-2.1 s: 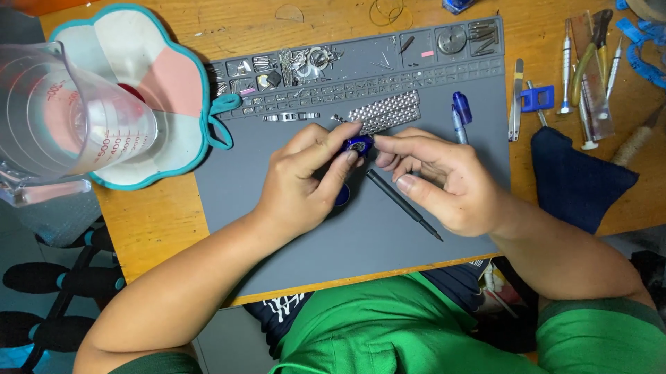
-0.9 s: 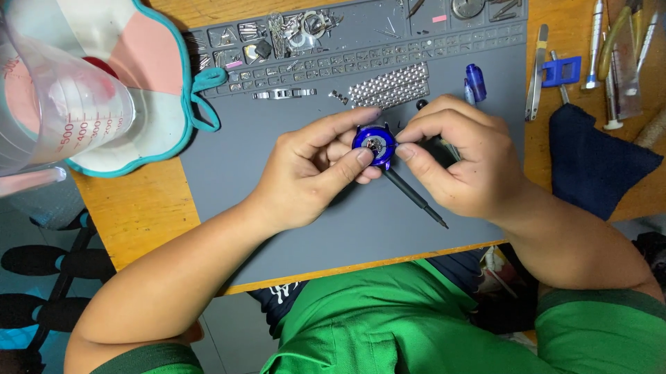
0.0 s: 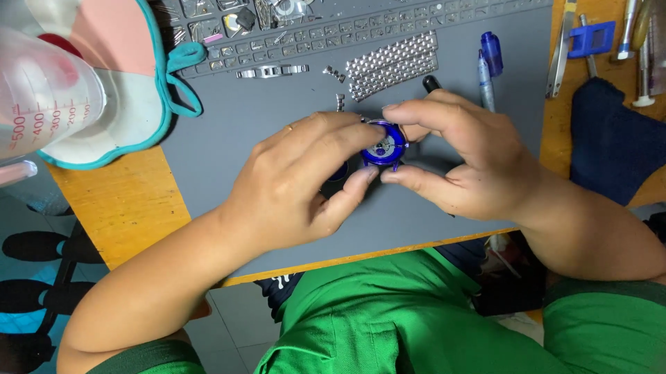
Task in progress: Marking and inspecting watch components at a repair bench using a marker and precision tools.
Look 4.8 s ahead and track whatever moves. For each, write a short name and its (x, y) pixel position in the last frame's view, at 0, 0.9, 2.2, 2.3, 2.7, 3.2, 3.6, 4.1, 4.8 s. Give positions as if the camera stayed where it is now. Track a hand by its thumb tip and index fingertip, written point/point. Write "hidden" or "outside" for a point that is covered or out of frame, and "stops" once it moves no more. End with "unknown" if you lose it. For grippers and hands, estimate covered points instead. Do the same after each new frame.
blue-backed watch case with black dial: (382, 143) (378, 136) (382, 140) (382, 141) (377, 130) (324, 84) (339, 89) (367, 121) (368, 121)
dark gray precision screwdriver: (410, 177) (410, 177) (410, 177) (410, 177) (410, 177) (411, 169) (507, 90) (516, 132) (505, 172)
left hand: (370, 167)/(377, 134) (366, 151)/(366, 118) (373, 153)/(379, 127) (374, 154)/(380, 125) (362, 138)/(370, 116) (310, 76)/(324, 78) (320, 89)/(337, 65) (360, 133)/(369, 99) (361, 136)/(372, 95)
right hand: (386, 178)/(394, 110) (405, 137)/(399, 101) (400, 132)/(407, 134) (401, 134)/(409, 136) (413, 119)/(402, 115) (404, 178)/(396, 138) (553, 71)/(526, 62) (526, 145)/(515, 118) (441, 156)/(462, 126)

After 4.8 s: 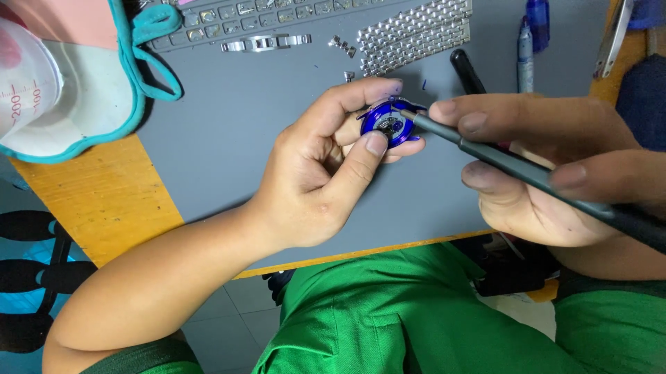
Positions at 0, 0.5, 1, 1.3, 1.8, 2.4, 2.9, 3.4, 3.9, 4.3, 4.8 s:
blue-backed watch case with black dial: (388, 123) (391, 118) (392, 118) (391, 116) (389, 116) (390, 117) (387, 112) (392, 114) (393, 115) (385, 107) (354, 94)
dark gray precision screwdriver: (546, 181) (537, 196) (528, 202) (528, 200) (532, 193) (537, 196) (554, 163) (550, 173) (545, 182) (571, 143) (436, 154)
left hand: (379, 142)/(393, 88) (378, 143)/(389, 79) (383, 148)/(389, 77) (381, 144)/(380, 69) (373, 144)/(379, 71) (374, 137)/(378, 65) (371, 134)/(382, 70) (375, 136)/(386, 71) (377, 138)/(389, 75) (369, 133)/(380, 69) (351, 113)/(351, 82)
right hand: (474, 163)/(508, 132) (463, 178)/(485, 134) (457, 206)/(501, 198) (453, 178)/(482, 166) (451, 163)/(473, 168) (463, 175)/(499, 174) (485, 137)/(526, 142) (476, 152)/(515, 147) (470, 163)/(516, 151) (510, 153)/(595, 119) (430, 178)/(439, 124)

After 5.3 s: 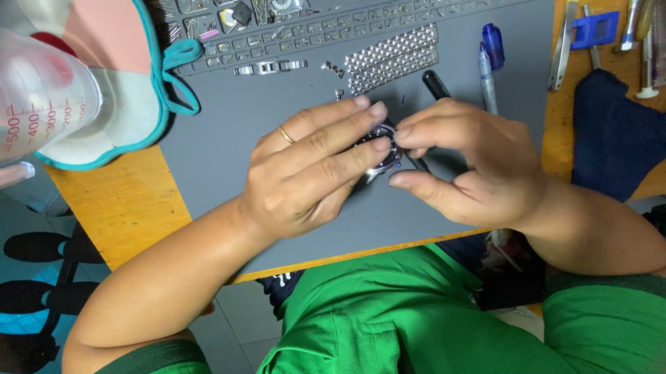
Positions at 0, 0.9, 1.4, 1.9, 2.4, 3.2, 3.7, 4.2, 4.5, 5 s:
blue-backed watch case with black dial: (379, 149) (372, 117) (379, 128) (380, 133) (387, 142) (391, 152) (395, 153) (377, 126) stops
left hand: (363, 160)/(387, 143) (362, 139)/(345, 73) (372, 145)/(373, 107) (373, 143)/(379, 117) (379, 155)/(387, 129) (380, 160)/(389, 142) (384, 161)/(392, 143) (370, 146)/(369, 111) (369, 145)/(368, 107) (370, 145)/(369, 106)
right hand: (388, 177)/(409, 139) (401, 138)/(419, 104) (400, 148)/(414, 127) (400, 150)/(413, 131) (404, 157)/(425, 143) (402, 160)/(424, 153) (405, 165)/(426, 153) (408, 120)/(412, 114) (407, 114)/(409, 115) (413, 114)/(414, 121)

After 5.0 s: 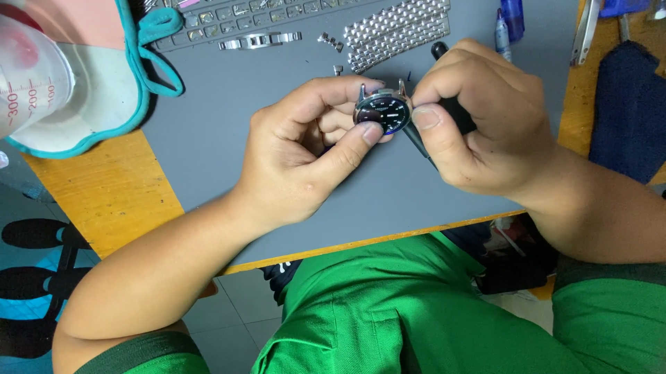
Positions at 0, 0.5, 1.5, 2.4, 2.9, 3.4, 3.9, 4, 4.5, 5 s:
right hand: (424, 98)/(425, 106) (425, 97)/(426, 109) (428, 104)/(424, 106) (429, 102)/(412, 126) (424, 112)/(412, 115) (432, 98)/(407, 107) (419, 105)/(414, 107) (416, 115)/(420, 109) (419, 114)/(423, 108) (423, 106)/(420, 116)

